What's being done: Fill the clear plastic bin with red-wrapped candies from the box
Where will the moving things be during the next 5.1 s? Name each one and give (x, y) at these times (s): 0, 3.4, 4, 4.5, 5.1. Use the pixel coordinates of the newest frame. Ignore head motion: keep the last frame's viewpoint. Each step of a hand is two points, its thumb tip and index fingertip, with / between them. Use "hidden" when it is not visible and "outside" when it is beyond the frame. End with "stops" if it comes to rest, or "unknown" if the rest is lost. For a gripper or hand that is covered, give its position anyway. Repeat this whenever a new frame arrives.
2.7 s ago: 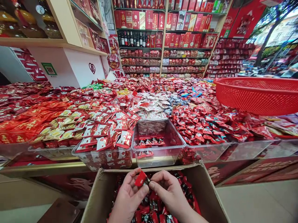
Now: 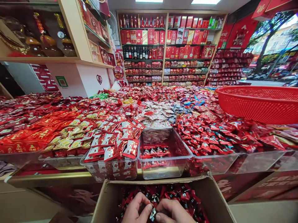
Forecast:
red and black wrapped candy: hidden hidden (167, 196) (159, 205) (157, 200)
left hand: (152, 200)/(151, 204) outside/(149, 222) (167, 206)/(164, 201) (159, 204)/(152, 187) (157, 199)/(151, 183)
right hand: (156, 217)/(156, 217) (171, 207)/(164, 201) (174, 188)/(175, 194) (170, 214)/(165, 201) (167, 210)/(167, 206)

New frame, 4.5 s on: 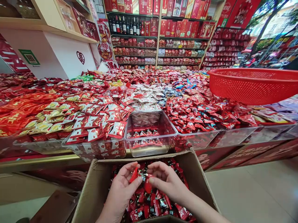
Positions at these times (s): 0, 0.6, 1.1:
red and black wrapped candy: (142, 177) (141, 173) (143, 153)
left hand: (142, 176)/(137, 163) (140, 172)/(136, 161) (129, 177)/(132, 169)
right hand: (151, 183)/(148, 173) (149, 180)/(150, 177) (153, 156)/(152, 154)

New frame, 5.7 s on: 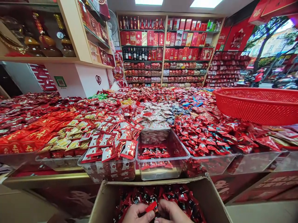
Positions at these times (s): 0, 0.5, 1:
red and black wrapped candy: (152, 208) (152, 207) (154, 187)
right hand: outside/(163, 217) outside/(164, 217) (161, 193)/(161, 194)

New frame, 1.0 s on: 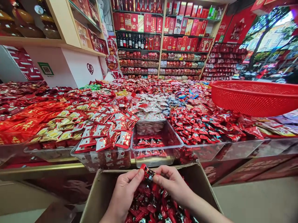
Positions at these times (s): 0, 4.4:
left hand: (145, 172)/(152, 172) (143, 181)/(144, 186)
right hand: (154, 178)/(154, 179) (146, 192)/(148, 190)

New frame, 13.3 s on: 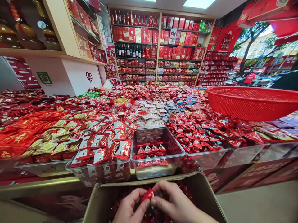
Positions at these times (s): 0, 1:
left hand: (151, 198)/(153, 198) (149, 194)/(146, 186)
right hand: (151, 202)/(151, 196) (157, 209)/(151, 201)

